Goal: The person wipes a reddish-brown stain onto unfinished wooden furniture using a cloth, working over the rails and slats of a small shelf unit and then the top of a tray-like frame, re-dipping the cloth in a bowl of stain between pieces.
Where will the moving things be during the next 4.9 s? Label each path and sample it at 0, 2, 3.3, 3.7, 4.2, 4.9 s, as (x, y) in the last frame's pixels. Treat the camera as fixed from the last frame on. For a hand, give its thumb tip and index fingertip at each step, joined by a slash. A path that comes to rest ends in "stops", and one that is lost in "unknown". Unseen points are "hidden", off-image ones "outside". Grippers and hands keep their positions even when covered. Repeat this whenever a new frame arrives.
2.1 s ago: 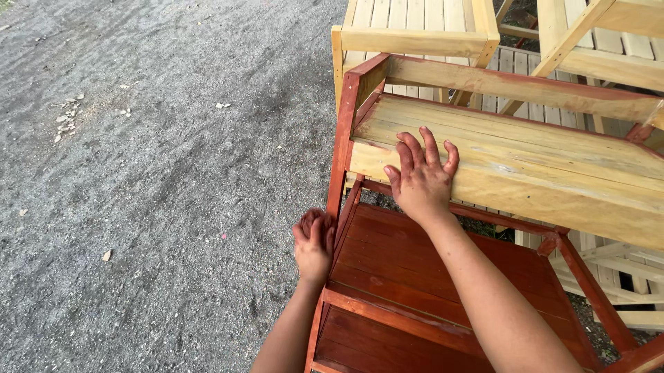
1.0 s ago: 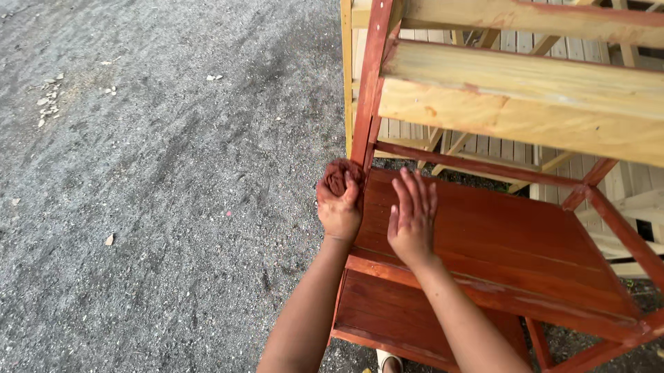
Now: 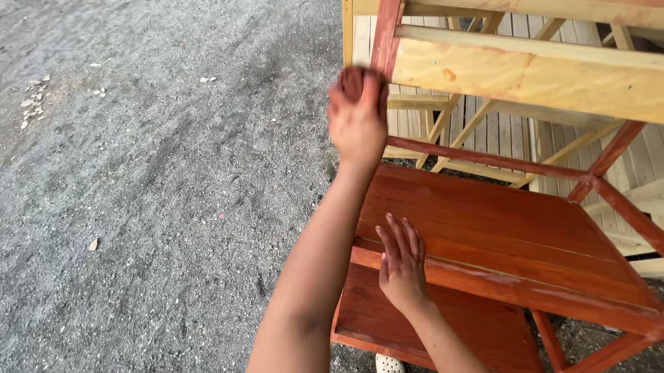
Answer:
reddish-brown stained cloth: (356, 84) hidden (323, 248) (312, 296) (306, 343) outside
left hand: (385, 88)/(376, 70) (344, 74)/(330, 82) (339, 246)/(320, 245) (319, 293)/(302, 291) (310, 339)/(298, 339) outside
right hand: (388, 255)/(381, 227) (402, 246)/(400, 224) (389, 330)/(387, 314) (386, 332)/(381, 317) (375, 348)/(370, 336) (393, 363)/(387, 350)

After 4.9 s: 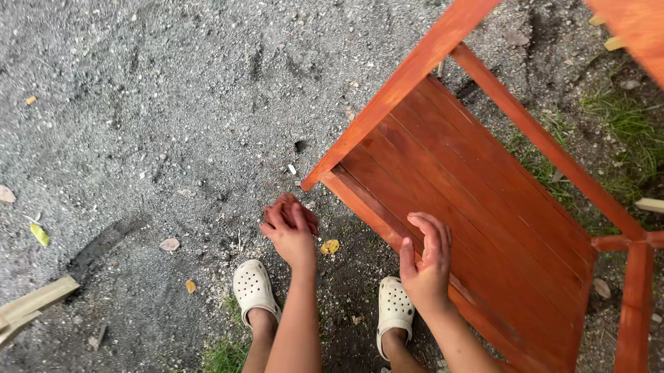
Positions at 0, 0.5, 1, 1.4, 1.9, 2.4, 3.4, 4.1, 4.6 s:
reddish-brown stained cloth: (290, 210) (356, 132) (482, 257) (453, 258) (399, 219) (419, 199) (457, 161) (550, 325) (575, 296)
left hand: (295, 203)/(278, 198) (374, 131)/(369, 116) (503, 277)/(505, 265) (460, 275)/(467, 266) (400, 235)/(410, 219) (532, 266)/(535, 251) (467, 170)/(461, 159) (582, 323)/(589, 317) (604, 274)/(587, 289)
right hand: (408, 238)/(412, 218) (470, 266)/(474, 247) (528, 291)/(536, 277) (542, 296)/(552, 281) (527, 332)/(534, 319) outside (528, 362)/(551, 351) outside outside

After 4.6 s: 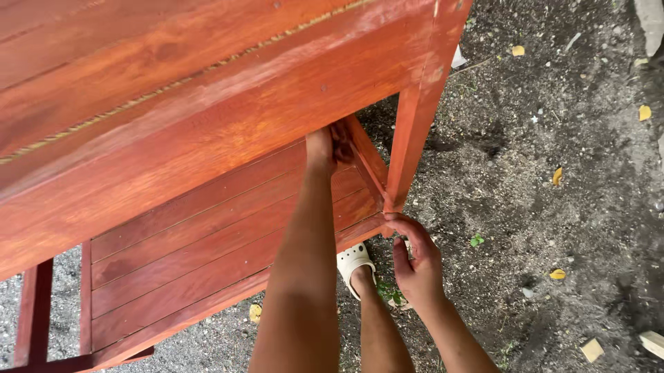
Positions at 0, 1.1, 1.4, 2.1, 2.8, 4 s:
reddish-brown stained cloth: (340, 143) (168, 284) (30, 249) outside (167, 260) hidden
left hand: (327, 110)/(335, 132) (149, 267)/(176, 212) outside outside (135, 216)/(111, 153) unknown
right hand: (398, 244)/(390, 222) (315, 236)/(292, 208) (263, 193)/(226, 168) (147, 261)/(107, 252) (340, 131)/(305, 107) outside

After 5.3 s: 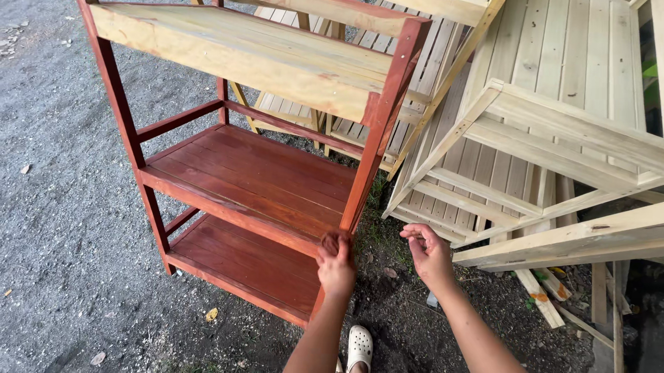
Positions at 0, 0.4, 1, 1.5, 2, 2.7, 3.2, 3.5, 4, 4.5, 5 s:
reddish-brown stained cloth: (332, 243) (336, 220) (345, 188) (316, 287) (324, 278) (315, 348) (315, 350) (322, 325) (334, 253) (351, 139) (383, 19)
left hand: (350, 250)/(341, 232) (348, 212)/(337, 208) (366, 188)/(350, 175) (314, 276)/(312, 276) (329, 269)/(324, 266) (306, 343)/(304, 344) (303, 345)/(303, 345) (314, 320)/(310, 320) (333, 245)/(327, 248) (369, 124)/(356, 125) (397, 4)/(378, 3)
right hand: (409, 237)/(404, 229) (417, 243)/(413, 233) (419, 210)/(411, 203) (402, 237)/(394, 231) (382, 255)/(374, 250) (380, 309)/(372, 304) (381, 300)/(373, 295) (384, 296)/(377, 290) (386, 260)/(379, 252) (389, 228)/(390, 215) (381, 217)/(378, 201)

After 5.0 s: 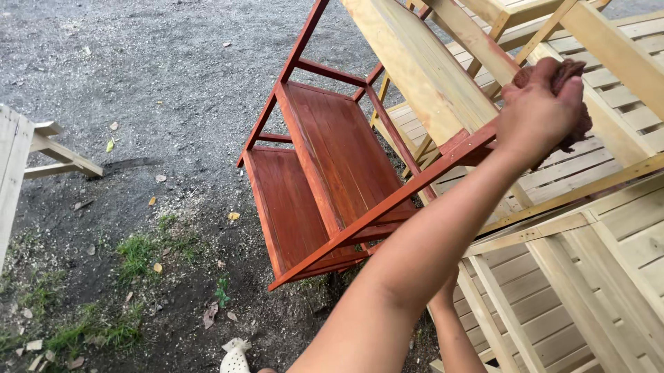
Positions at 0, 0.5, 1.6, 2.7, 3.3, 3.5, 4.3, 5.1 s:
reddish-brown stained cloth: (555, 88) (355, 142) (473, 149) (361, 3) (398, 53) (390, 42) (411, 67) (410, 35)
left hand: (578, 82)/(562, 73) (366, 135)/(362, 112) (490, 178)/(496, 159) (373, 7)/(369, 0) (406, 67)/(408, 54) (398, 50)/(398, 40) (417, 82)/(420, 70) (412, 54)/(413, 49)
right hand: (413, 255)/(423, 243) (419, 239)/(423, 232) (455, 199)/(466, 193) (454, 112)/(459, 123) (429, 87)/(436, 90) (427, 90)/(440, 89) (415, 106)/(438, 87) (416, 106)/(441, 87)

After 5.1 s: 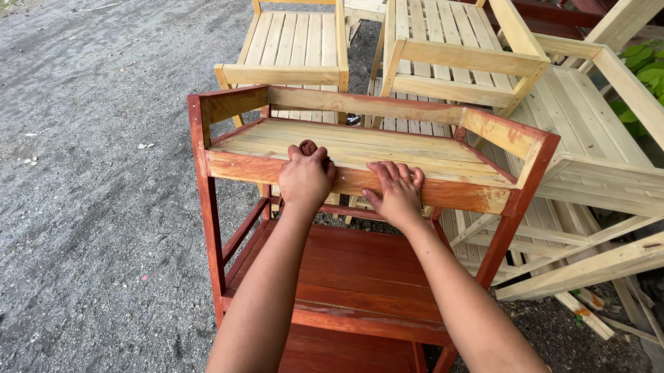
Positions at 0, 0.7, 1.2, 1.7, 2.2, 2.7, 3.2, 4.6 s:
reddish-brown stained cloth: (310, 152) (299, 157) (304, 151) (304, 153) (296, 153) (291, 161) (262, 163) (223, 170)
left hand: (331, 164)/(322, 159) (320, 163)/(309, 157) (324, 162)/(316, 154) (324, 165)/(314, 154) (316, 163)/(309, 156) (309, 167)/(301, 155) (275, 155)/(261, 153) (235, 162)/(222, 157)
right hand: (365, 193)/(371, 165) outside/(383, 372) outside/(331, 372) outside outside (394, 203)/(406, 169) (391, 194)/(411, 165) (388, 201)/(404, 166)

